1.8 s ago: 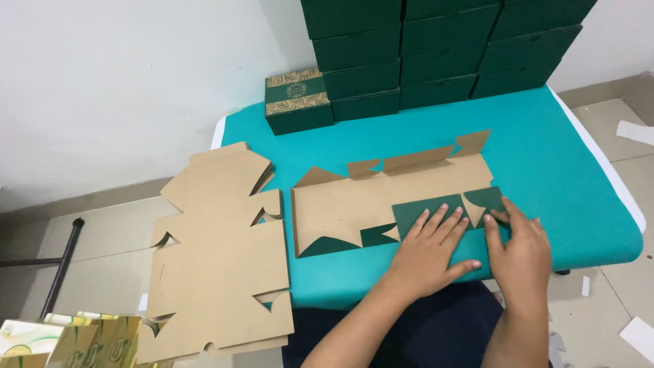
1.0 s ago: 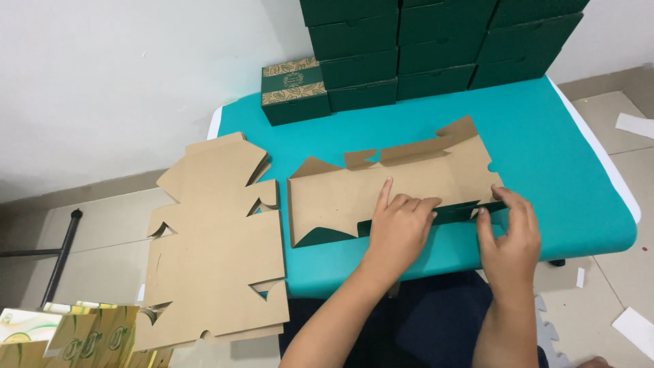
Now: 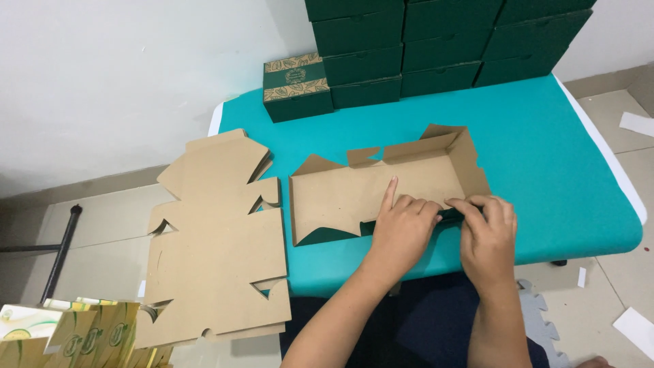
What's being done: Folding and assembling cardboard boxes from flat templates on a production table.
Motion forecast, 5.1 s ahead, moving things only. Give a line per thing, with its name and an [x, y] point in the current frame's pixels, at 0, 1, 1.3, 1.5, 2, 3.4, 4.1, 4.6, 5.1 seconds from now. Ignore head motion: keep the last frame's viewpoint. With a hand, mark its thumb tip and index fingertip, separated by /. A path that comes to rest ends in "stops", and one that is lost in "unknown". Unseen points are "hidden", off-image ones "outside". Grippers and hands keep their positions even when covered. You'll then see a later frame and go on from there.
green cardboard box with gold leaf pattern: [390, 187] [381, 190] [383, 185] [384, 183] [389, 181] [414, 181] [419, 181] stops
left hand: [438, 217]/[435, 211] [385, 225]/[382, 222] [394, 213]/[395, 208] [407, 213]/[410, 204] [421, 216]/[422, 213] [376, 248]/[386, 239] [375, 242]/[381, 236] [376, 244]/[382, 234] [379, 242]/[372, 216]
right hand: [470, 212]/[448, 202] [450, 214]/[433, 207] [443, 217]/[427, 209] [442, 218]/[427, 210] [445, 219]/[429, 213] [406, 245]/[402, 227] [411, 235]/[402, 225] [397, 239]/[387, 228] [397, 238]/[388, 233]

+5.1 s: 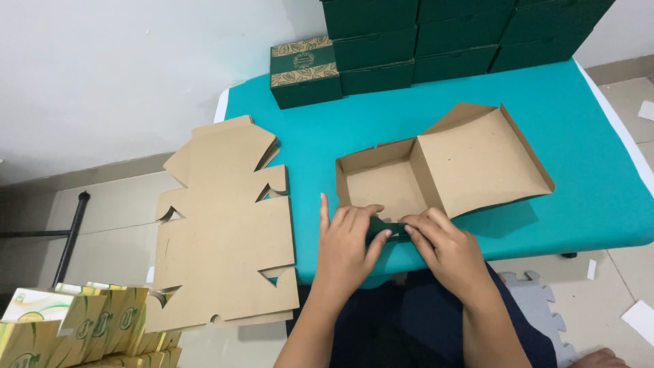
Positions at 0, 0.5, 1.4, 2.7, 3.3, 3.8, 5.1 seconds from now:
green cardboard box with gold leaf pattern: [434, 172] [435, 171] [417, 140] [378, 87] [376, 97] stops
left hand: [389, 232]/[382, 206] [415, 253]/[408, 192] [368, 146]/[373, 128] [330, 92]/[332, 70] [333, 95]/[333, 69] [333, 100]/[336, 70] [330, 101]/[339, 70]
right hand: [407, 229]/[398, 224] [407, 231]/[403, 228] [457, 138]/[469, 85] [427, 64]/[418, 44] [429, 61]/[417, 41] [423, 62]/[407, 41] [413, 73]/[398, 56]

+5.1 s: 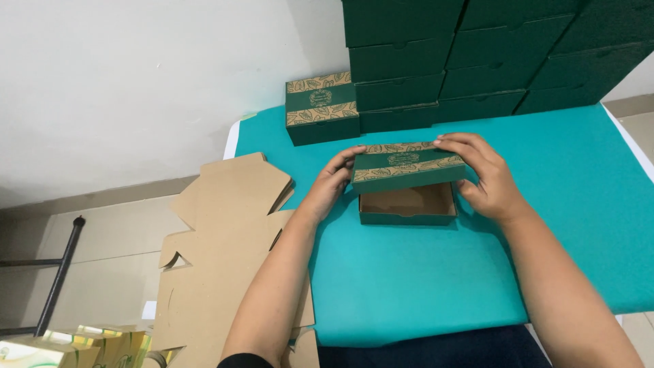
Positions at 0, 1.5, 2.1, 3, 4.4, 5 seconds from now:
green cardboard box with gold leaf pattern: [407, 182] [410, 182] [409, 182] [414, 171] [410, 166] [404, 189]
left hand: [356, 175]/[367, 143] [354, 174]/[364, 147] [357, 175]/[366, 147] [361, 169]/[365, 143] [376, 184]/[358, 137] [363, 211]/[358, 208]
right hand: [456, 175]/[436, 146] [462, 191]/[436, 149] [462, 190]/[437, 147] [453, 178]/[435, 144] [449, 182]/[457, 129] [432, 225]/[442, 193]

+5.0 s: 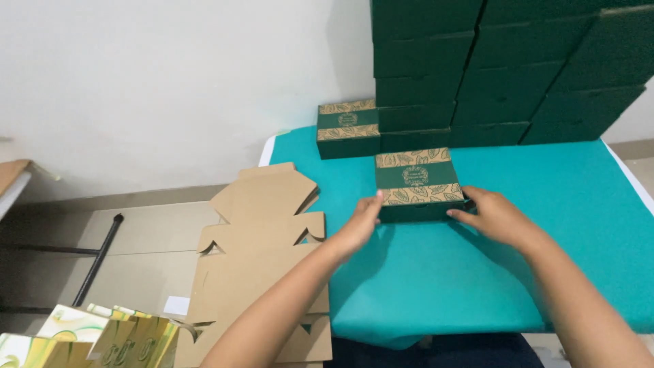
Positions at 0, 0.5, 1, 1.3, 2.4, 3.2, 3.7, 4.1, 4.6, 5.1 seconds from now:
green cardboard box with gold leaf pattern: [418, 184] [339, 132] [353, 117] stops
flat brown and green box template: [257, 261] [257, 261] [257, 261] [257, 261] [276, 268] [448, 258] [450, 252] [450, 251] [450, 246] [442, 255]
left hand: [382, 191]/[378, 201] [310, 150]/[294, 153] [329, 132]/[315, 136] [301, 237]/[298, 216] outside/[235, 334] outside/[492, 356] outside/[473, 322] outside/[425, 315] outside/[424, 307] outside/[460, 318]
right hand: [443, 216]/[452, 192] [371, 160]/[381, 141] [382, 143]/[395, 150] [353, 249]/[351, 238] [337, 343]/[318, 328] [544, 315]/[542, 307] [490, 313]/[496, 305] [499, 336]/[503, 311] [501, 326]/[495, 309] [507, 285]/[516, 286]

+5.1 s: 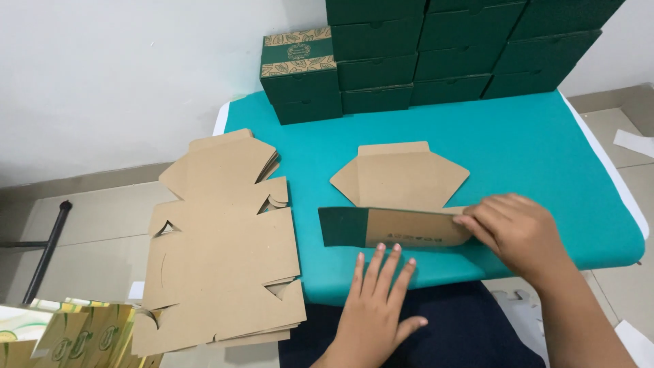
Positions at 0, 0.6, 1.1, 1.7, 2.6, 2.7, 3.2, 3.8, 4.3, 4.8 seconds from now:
flat brown and green box template: [401, 204] [406, 201] [406, 201] [405, 200] [418, 205] [424, 217] [424, 216] [425, 204] [423, 204] [423, 198]
left hand: [431, 325]/[414, 260] [428, 308]/[406, 244] [413, 280]/[405, 243] [424, 303]/[405, 243] [364, 247]/[338, 217] [360, 251]/[336, 221] [413, 280]/[410, 259] [433, 292]/[412, 239] [408, 300]/[388, 247] [409, 310]/[389, 248]
right hand: [458, 223]/[466, 224] [420, 250]/[419, 235] [414, 272]/[409, 246] [437, 273]/[441, 249] [450, 249]/[461, 243] [460, 261]/[473, 258] [459, 239]/[450, 221] [419, 263]/[418, 245] [481, 255]/[478, 245] [479, 178]/[477, 166]

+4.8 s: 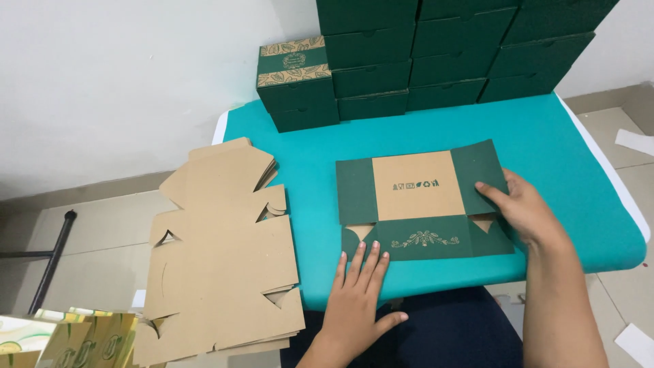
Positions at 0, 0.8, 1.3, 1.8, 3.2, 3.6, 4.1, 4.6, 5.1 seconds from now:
flat brown and green box template: [421, 202] [448, 196] [436, 193] [436, 193] [434, 196] [429, 204] stops
left hand: [410, 315]/[388, 253] [363, 269]/[390, 245] [348, 250]/[343, 235] [346, 238]/[337, 214] [374, 252]/[373, 237] [357, 245]/[354, 246] [344, 245]/[349, 230] [358, 248]/[358, 239] [364, 247]/[358, 239]
right hand: [477, 181]/[475, 169] [417, 268]/[399, 243] [366, 290]/[368, 251] [361, 266]/[360, 238] [405, 290]/[411, 236] [429, 269]/[409, 243] [433, 247]/[429, 236] [407, 238]/[409, 230] [398, 236]/[407, 236]

